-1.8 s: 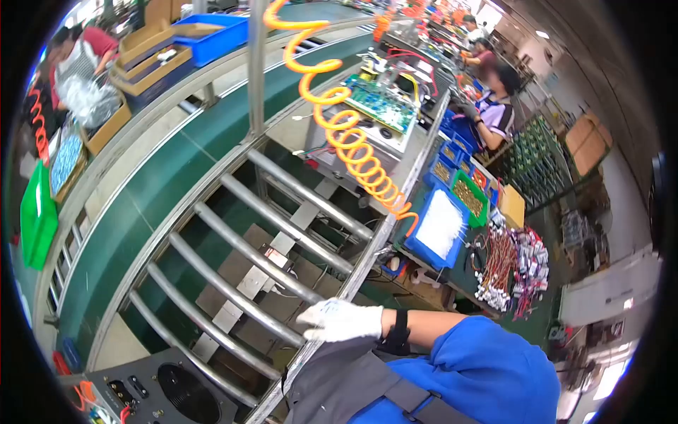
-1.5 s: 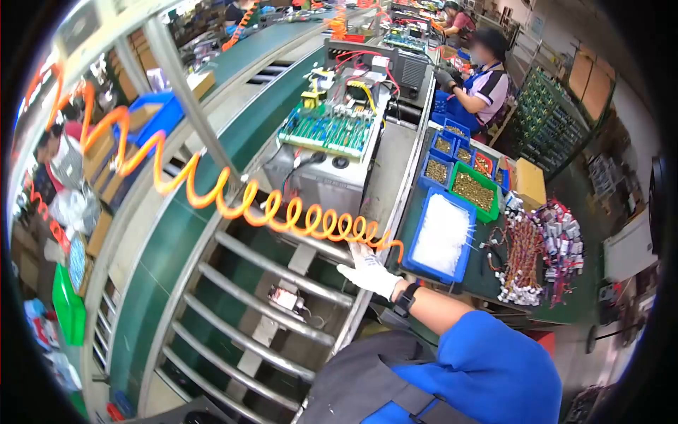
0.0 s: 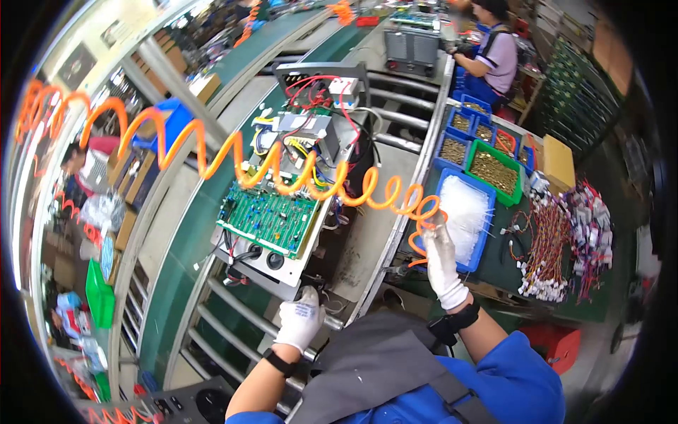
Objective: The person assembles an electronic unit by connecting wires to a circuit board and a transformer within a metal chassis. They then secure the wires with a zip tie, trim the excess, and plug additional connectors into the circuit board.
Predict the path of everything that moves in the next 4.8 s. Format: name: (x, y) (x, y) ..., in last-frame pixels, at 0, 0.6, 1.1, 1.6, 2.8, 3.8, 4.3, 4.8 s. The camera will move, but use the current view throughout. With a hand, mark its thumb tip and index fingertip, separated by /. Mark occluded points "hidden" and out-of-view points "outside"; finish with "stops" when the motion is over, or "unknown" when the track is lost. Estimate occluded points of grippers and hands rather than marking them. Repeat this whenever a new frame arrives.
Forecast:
metal chassis with circuit boards and transformer: (297, 185) (269, 245) (277, 242) (282, 247) (277, 244) stops
orange coiled air hose: (312, 175) (399, 110) (367, 156) stops
left hand: (322, 308)/(310, 292) (286, 351)/(278, 335) (306, 329)/(302, 321) (296, 324)/(289, 325) (305, 323)/(304, 326) (308, 319)/(303, 319) (310, 312)/(306, 313) (306, 322)/(304, 322)
right hand: (424, 234)/(431, 209) (458, 161)/(444, 159) (391, 250)/(387, 253) (367, 263)/(358, 241) stops

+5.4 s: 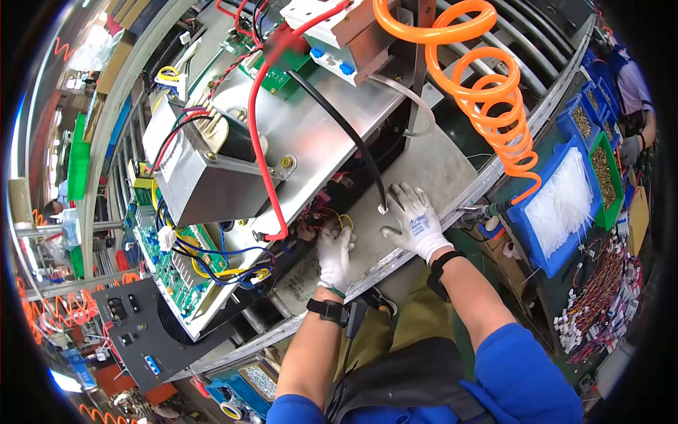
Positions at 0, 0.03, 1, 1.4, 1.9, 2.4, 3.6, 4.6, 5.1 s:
thin yellow wire: (344, 220) (345, 220) (341, 247) (335, 254) (332, 232) hidden hidden hidden hidden
white sleeved cable: (418, 101) (418, 101) (418, 101) (418, 101) (418, 101) (418, 101) (418, 101) (418, 101) (402, 110)
left hand: (347, 227)/(341, 222) (348, 226)/(341, 222) (363, 275)/(365, 273) (342, 286)/(351, 286) (352, 283)/(342, 273) (357, 297)/(331, 266) (356, 298)/(331, 266) (331, 316)/(319, 291) (255, 369)/(259, 316)

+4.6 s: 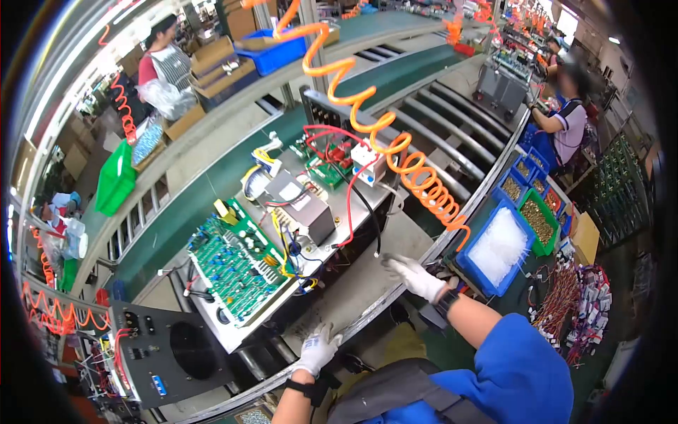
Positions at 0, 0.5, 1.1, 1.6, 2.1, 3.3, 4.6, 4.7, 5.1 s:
twisted red and black wire with white plug: hidden hidden hidden (242, 120) (258, 185) (315, 194) (303, 197) (301, 195) (294, 156)
white sleeved cable: (394, 193) (388, 197) (381, 201) (355, 176) hidden hidden hidden hidden hidden
left hand: (340, 339)/(328, 325) (352, 278)/(350, 259) (311, 157)/(305, 161) (235, 141)/(237, 144) (197, 142)/(192, 121) (212, 278)/(215, 267) (218, 283)/(220, 267) stops
right hand: (387, 263)/(383, 258) (387, 208)/(390, 202) (373, 221)/(368, 235) (348, 152)/(339, 147) (233, 126)/(229, 138) (311, 133)/(314, 132) (316, 143)/(313, 131) (315, 141)/(312, 130) (277, 127)/(282, 118)

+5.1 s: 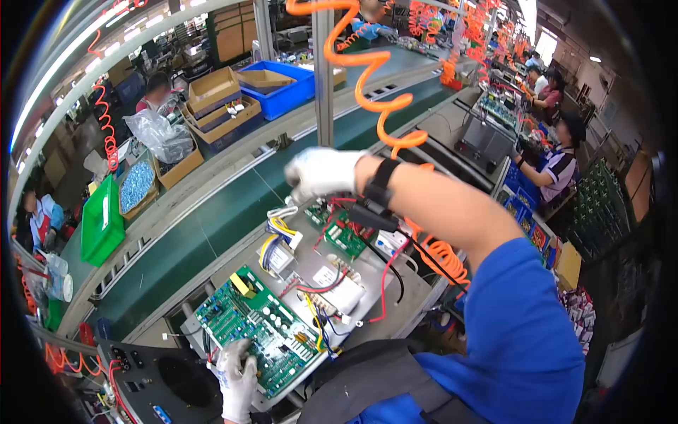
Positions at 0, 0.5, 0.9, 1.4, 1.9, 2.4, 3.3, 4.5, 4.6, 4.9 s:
white sleeved cable: hidden hidden (409, 267) (373, 265) (381, 257) (362, 253) (351, 228) (364, 229) (365, 231) (367, 234)
thick black cable with white plug: (395, 273) (395, 273) (413, 288) (433, 306) (397, 267) stops
left hand: (250, 361)/(246, 346) (375, 342)/(376, 321) (414, 277)/(404, 268) (425, 345)/(428, 323) (367, 266)/(358, 263) (326, 236)/(320, 237) (327, 225)/(324, 222) (244, 384)/(236, 375) stops
right hand: (306, 202)/(307, 189) (418, 281)/(424, 253) (399, 291)/(392, 291) (366, 250)/(354, 253) (399, 234)/(369, 249) (445, 306)/(442, 302) (381, 248)/(362, 221) (331, 220)/(328, 217) (333, 221)/(330, 219) (332, 224)/(332, 223)

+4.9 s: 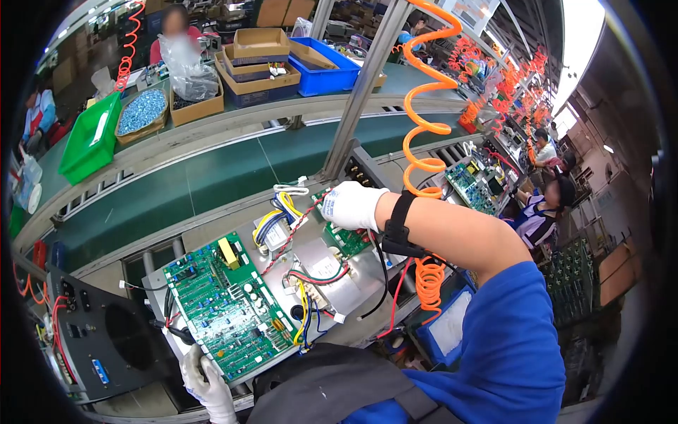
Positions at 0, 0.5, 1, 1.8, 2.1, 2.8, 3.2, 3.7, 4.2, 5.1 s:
white sleeved cable: (372, 237) (378, 244) (373, 242) (370, 235) (370, 228) (359, 218) (353, 212) stops
red, green and black transformer leads: (320, 281) (320, 281) (320, 281) (320, 281) (320, 281) (320, 281) (312, 275) (355, 313) (367, 236) (363, 260)
left hand: (202, 361)/(195, 348) (202, 361)/(195, 348) (202, 362)/(195, 347) (202, 363)/(195, 350) (203, 359)/(198, 348) (230, 358)/(227, 343) (290, 274)/(287, 262) (367, 343)/(365, 296) (266, 345)/(238, 302) (228, 365)/(219, 345)
right hand: (342, 218)/(340, 216) (341, 219)/(338, 216) (340, 219)/(338, 215) (340, 218)/(334, 214) (342, 219)/(338, 217) (365, 269)/(353, 260) (436, 318)/(424, 303) (343, 313)/(327, 289) (364, 223)/(345, 237) (339, 221)/(342, 233)

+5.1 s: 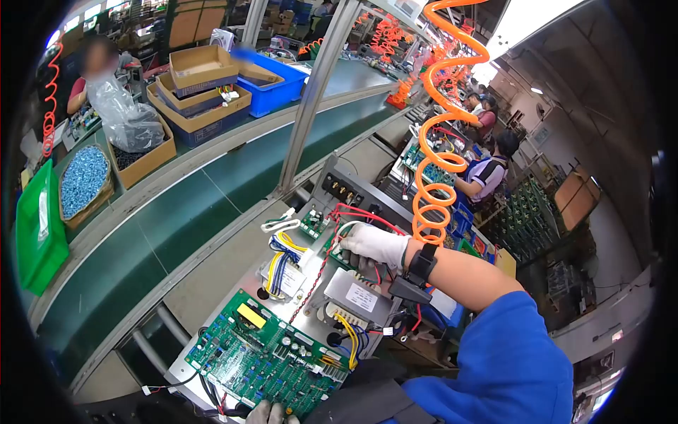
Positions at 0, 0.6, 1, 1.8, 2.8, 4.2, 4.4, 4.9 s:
black transformer lead with white plug: hidden hidden hidden (356, 370) (350, 371) (320, 316) (318, 316) (328, 331)
left hand: (293, 415)/(276, 402) (293, 415)/(279, 405) (290, 418)/(280, 406) (373, 375)/(334, 352) (323, 386)/(314, 372) outside/(257, 418) outside (345, 406)/(349, 403)
right hand: (340, 242)/(344, 252) (336, 242)/(346, 256) (357, 245)/(346, 241) (391, 344)/(382, 337) (343, 388)/(286, 360) (285, 330)/(290, 319) (287, 329)/(288, 316) (366, 401)/(354, 399)

